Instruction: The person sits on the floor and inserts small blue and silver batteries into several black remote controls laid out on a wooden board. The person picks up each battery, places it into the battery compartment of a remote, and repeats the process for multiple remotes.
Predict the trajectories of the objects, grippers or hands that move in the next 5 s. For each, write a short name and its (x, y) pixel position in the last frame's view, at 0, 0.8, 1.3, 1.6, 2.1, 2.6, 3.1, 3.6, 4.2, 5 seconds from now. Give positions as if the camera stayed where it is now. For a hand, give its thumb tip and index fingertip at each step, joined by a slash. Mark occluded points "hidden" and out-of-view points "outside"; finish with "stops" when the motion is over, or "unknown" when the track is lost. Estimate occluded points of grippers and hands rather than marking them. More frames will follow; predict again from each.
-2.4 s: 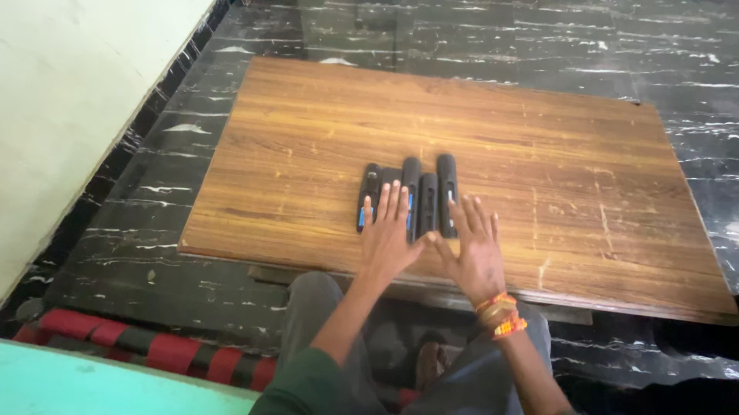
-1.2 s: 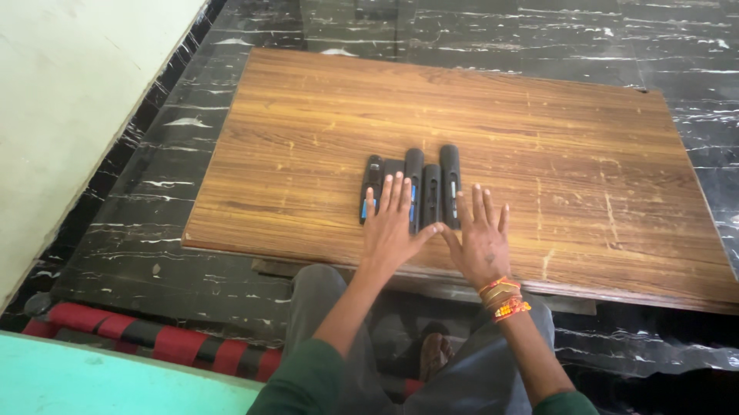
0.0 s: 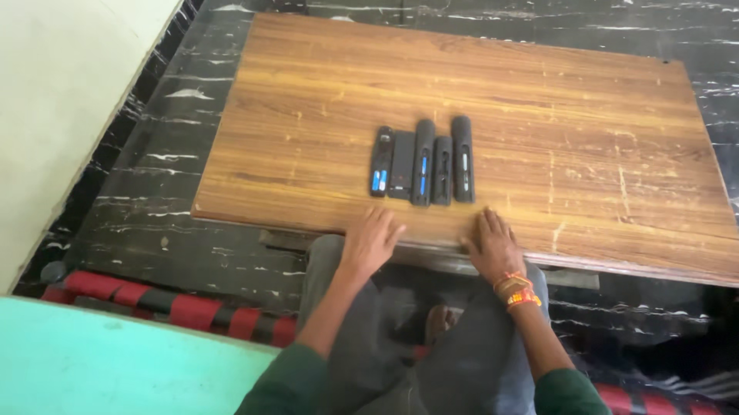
glossy black tapered remote: (381, 161) (381, 161) (381, 161) (388, 170) (393, 171) (384, 153) stops
left hand: (404, 228)/(391, 218) (368, 231)/(355, 210) (409, 231)/(387, 176) (408, 240)/(363, 170) (407, 230)/(382, 171) (408, 224)/(388, 171) (409, 213)/(373, 174) (413, 215)/(399, 164) (403, 209)/(378, 162) (404, 204)/(373, 163)
right hand: (464, 238)/(482, 210) (502, 233)/(509, 224) (453, 235)/(478, 193) (437, 246)/(480, 186) (430, 230)/(457, 186) (445, 227)/(473, 183) (450, 211)/(473, 184) (454, 211)/(469, 181) (454, 196)/(460, 173) (451, 181)/(461, 164)

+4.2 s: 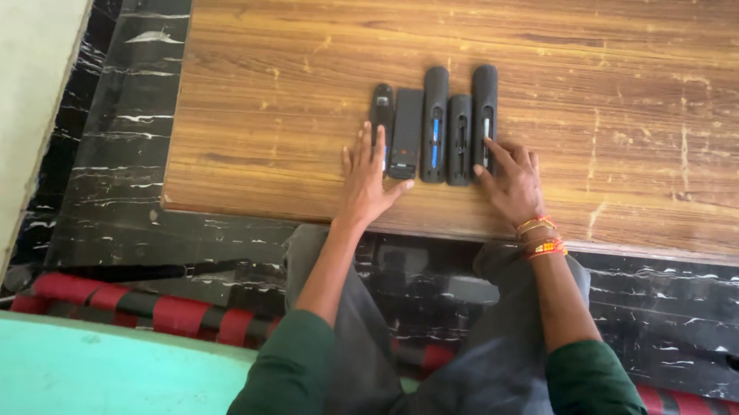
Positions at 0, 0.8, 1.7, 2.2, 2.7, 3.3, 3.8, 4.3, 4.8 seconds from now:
glossy black tapered remote: (381, 121) (381, 121) (381, 121) (384, 127) (366, 124) stops
short black remote: (460, 139) (460, 139) (460, 139) (460, 139) (463, 137) (496, 132) (494, 146) stops
long black remote: (484, 123) (486, 122) (488, 122) (516, 123) (538, 133) stops
silver battery: (486, 128) (489, 128) hidden hidden hidden hidden hidden hidden (468, 138)
slim blue battery: (435, 130) (435, 130) (435, 130) (435, 130) (435, 130) (435, 130) (441, 133) (453, 144) (464, 155)
left hand: (411, 186)/(378, 126) (412, 180)/(372, 126) (402, 180)/(372, 125) (405, 179)/(393, 136) (386, 177)/(373, 134) (427, 190)/(417, 154) (437, 205)/(438, 172) (421, 194)/(438, 174) (432, 204)/(426, 192)
right hand: (479, 171)/(489, 140) (476, 145)/(491, 121) (504, 147)/(494, 125) (517, 172)/(505, 140) (449, 161)/(465, 138) (472, 156)/(473, 118) (448, 133)/(445, 125) (432, 123)/(447, 117) (474, 175)/(484, 168)

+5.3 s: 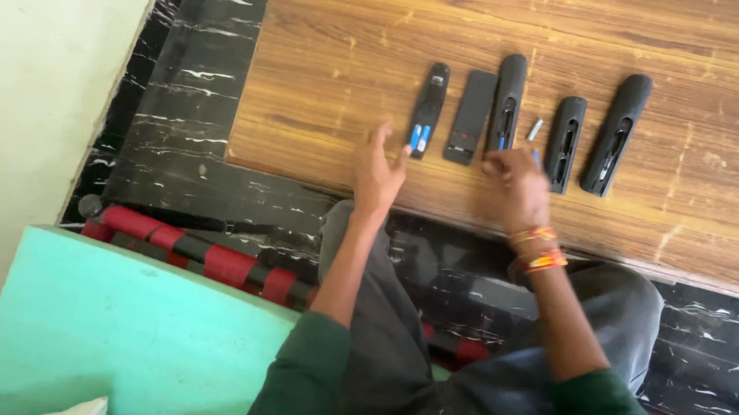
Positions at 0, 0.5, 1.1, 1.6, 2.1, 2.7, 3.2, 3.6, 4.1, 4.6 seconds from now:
blue and silver battery: (424, 138) (414, 145) (417, 149) (484, 170) (528, 144) stops
left hand: (409, 146)/(390, 118) (412, 160)/(409, 125) (407, 162)/(410, 129) (417, 159)/(410, 126) (414, 158)/(406, 125) (391, 142)/(411, 130) (402, 140)/(412, 131) (403, 139)/(407, 136) (397, 140)/(427, 124) (401, 164)/(406, 160)
right hand: (489, 167)/(492, 160) (423, 142)/(421, 132) (412, 124)/(426, 126) (480, 153)/(490, 150) (517, 173)/(519, 164) (510, 198)/(510, 190) (507, 202)/(506, 193) (507, 204)/(504, 194) stops

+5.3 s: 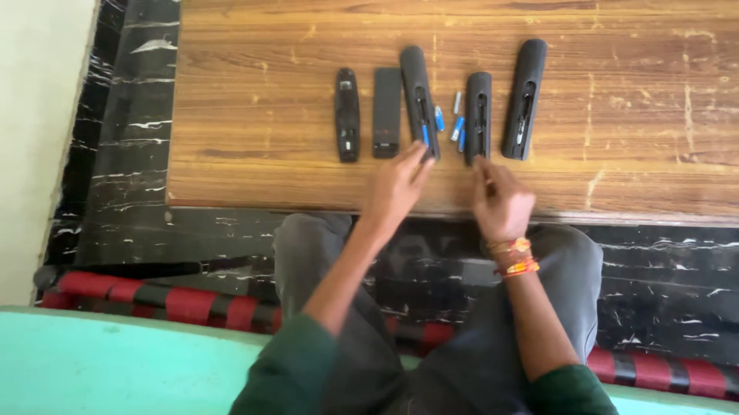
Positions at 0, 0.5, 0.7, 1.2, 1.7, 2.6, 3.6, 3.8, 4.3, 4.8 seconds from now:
black and silver battery: (521, 131) (524, 129) (527, 129) (521, 127) (452, 122) hidden (460, 95) stops
left hand: (434, 162)/(425, 146) (405, 182)/(393, 169) (418, 193)/(407, 147) (426, 202)/(423, 158) (425, 205)/(421, 159) (425, 207)/(421, 159) (428, 197)/(417, 152) (429, 200)/(419, 155) stops
right hand: (481, 172)/(482, 161) (508, 136)/(528, 119) (510, 132)/(532, 117) (506, 126)/(526, 115) (456, 117)/(460, 106) (435, 182)/(446, 186) (438, 144)/(435, 139) (436, 138)/(430, 132) (421, 127)/(426, 126) (417, 127)/(428, 129)

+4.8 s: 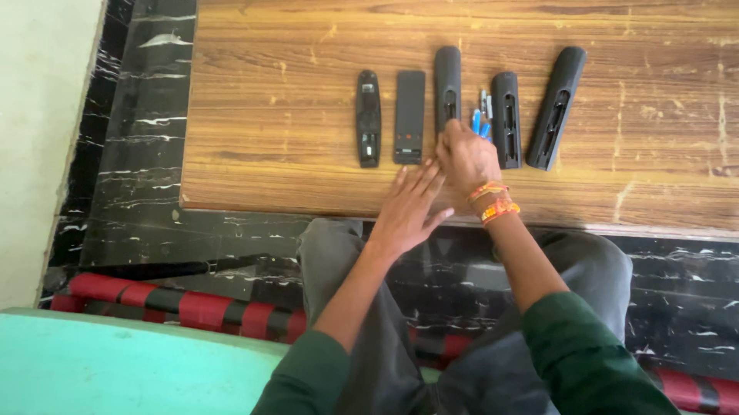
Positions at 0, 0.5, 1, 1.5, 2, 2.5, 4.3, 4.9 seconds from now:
long black remote: (448, 104) (461, 126) stops
slim blue battery: (454, 144) (458, 143) (482, 117) stops
left hand: (453, 210)/(442, 167) (451, 212)/(443, 162) (443, 193)/(434, 158) (426, 196)/(425, 184) (508, 347)/(516, 331) outside unknown
right hand: (439, 133)/(450, 135) (460, 138)/(465, 130) (515, 147)/(518, 142) (526, 189)/(538, 192) (484, 243)/(497, 234) (489, 237)/(501, 234) (471, 231)/(482, 229) (499, 242)/(510, 242)

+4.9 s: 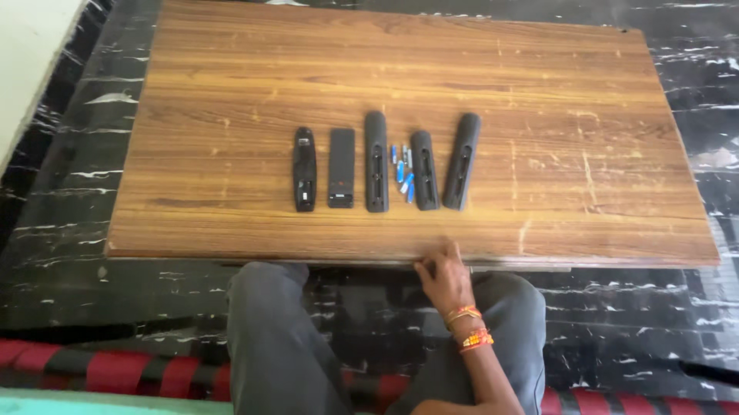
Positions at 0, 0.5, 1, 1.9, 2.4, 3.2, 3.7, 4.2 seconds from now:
blue and silver battery: (406, 182) (406, 182) (406, 182) (406, 182) (406, 182) (398, 195) (385, 228) (400, 212)
left hand: outside/(512, 403) (507, 365)/(525, 344) (368, 268)/(364, 261) (363, 236)/(337, 199) (360, 235)/(334, 198) (372, 232)/(362, 206) (381, 235)/(387, 232) (377, 229)/(377, 220)
right hand: (417, 267)/(426, 267) (414, 273)/(422, 271) (412, 270)/(421, 271) (414, 221)/(429, 184) (416, 214)/(430, 185) (396, 203)/(402, 183) (387, 240)/(394, 212) (401, 222)/(401, 204)

